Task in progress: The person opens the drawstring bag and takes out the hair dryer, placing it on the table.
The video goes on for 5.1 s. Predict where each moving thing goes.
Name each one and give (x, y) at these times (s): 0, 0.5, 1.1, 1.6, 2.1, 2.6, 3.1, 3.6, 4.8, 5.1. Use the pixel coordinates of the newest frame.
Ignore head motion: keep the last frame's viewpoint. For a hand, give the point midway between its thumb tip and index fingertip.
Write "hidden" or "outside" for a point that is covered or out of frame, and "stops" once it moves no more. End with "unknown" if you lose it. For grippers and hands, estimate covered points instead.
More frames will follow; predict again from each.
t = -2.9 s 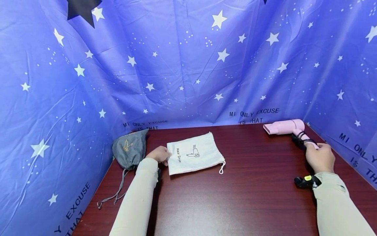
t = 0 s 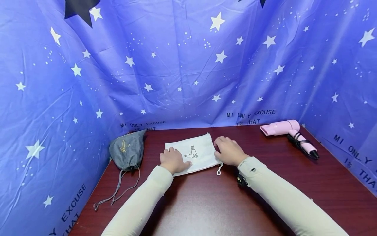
white drawstring bag: (191, 155) (191, 155) (191, 154) (191, 155) (192, 155) (194, 155) (197, 155) (202, 155) (214, 156) (217, 157)
left hand: (188, 161) (190, 163) (192, 162) (193, 161) (193, 161) (194, 161) (196, 165) (200, 164) (207, 167) (207, 167)
right hand: (221, 149) (206, 154) (203, 157) (202, 158) (203, 159) (205, 160) (208, 161) (212, 161) (224, 162) (227, 163)

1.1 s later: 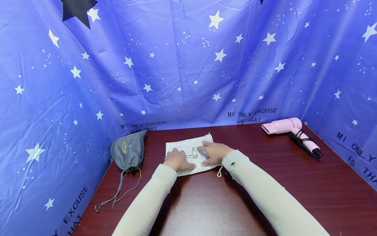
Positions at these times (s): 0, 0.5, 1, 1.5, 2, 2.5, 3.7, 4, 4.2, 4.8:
white drawstring bag: (191, 154) (191, 155) (192, 155) (195, 155) (198, 155) (203, 155) (215, 156) (218, 156) (220, 156) (225, 155)
left hand: (193, 162) (194, 161) (193, 161) (195, 161) (197, 165) (201, 164) (207, 167) stops
right hand: (204, 157) (203, 158) (204, 159) (206, 160) (209, 161) (213, 161) (225, 162) (228, 162) (230, 163) (236, 164)

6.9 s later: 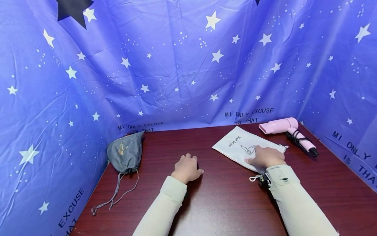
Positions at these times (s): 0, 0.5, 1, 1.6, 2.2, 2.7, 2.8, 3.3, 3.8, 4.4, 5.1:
white drawstring bag: (249, 150) (255, 149) (259, 149) (263, 148) (266, 149) stops
left hand: (204, 166) (204, 166) (204, 166) (204, 166) (204, 166) (204, 166) (204, 166) (204, 166) (201, 167) (190, 169) (180, 167)
right hand: (257, 156) (262, 156) (265, 155) (269, 155) (271, 156) (272, 156) (272, 156) (271, 156) (264, 155) (246, 159) (230, 161)

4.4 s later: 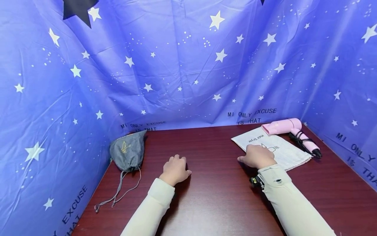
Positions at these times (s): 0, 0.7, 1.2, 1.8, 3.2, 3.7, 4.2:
left hand: (193, 168) (182, 166) (174, 161) (164, 154) (141, 151) (136, 151) (137, 155)
right hand: (249, 159) (233, 161) (221, 163) (211, 163) (198, 171) (193, 172) (188, 171)

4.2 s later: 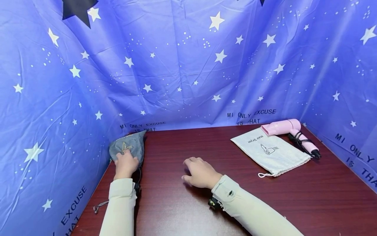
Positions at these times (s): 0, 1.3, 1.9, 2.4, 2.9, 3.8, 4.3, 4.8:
grey drawstring bag: (127, 152) (135, 156) (139, 158) (144, 160) (148, 161) (154, 162) (158, 162) (164, 160)
left hand: (136, 155) (148, 162) (152, 164) (156, 166) (162, 167) (170, 168) (174, 167) (178, 168)
right hand: (188, 172) (186, 177) (185, 177) (182, 176) (179, 175) (180, 174) (184, 175) (188, 176)

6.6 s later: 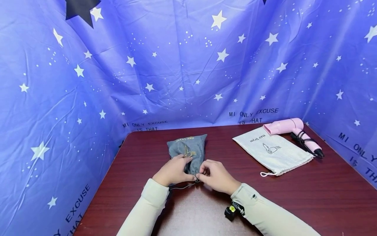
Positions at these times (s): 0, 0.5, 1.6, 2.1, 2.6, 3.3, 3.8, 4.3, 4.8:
left hand: (198, 169) (196, 172) (200, 168) (195, 170) stops
right hand: (203, 176) (205, 174) (207, 170) (207, 169) (208, 167) (210, 166) (211, 165) stops

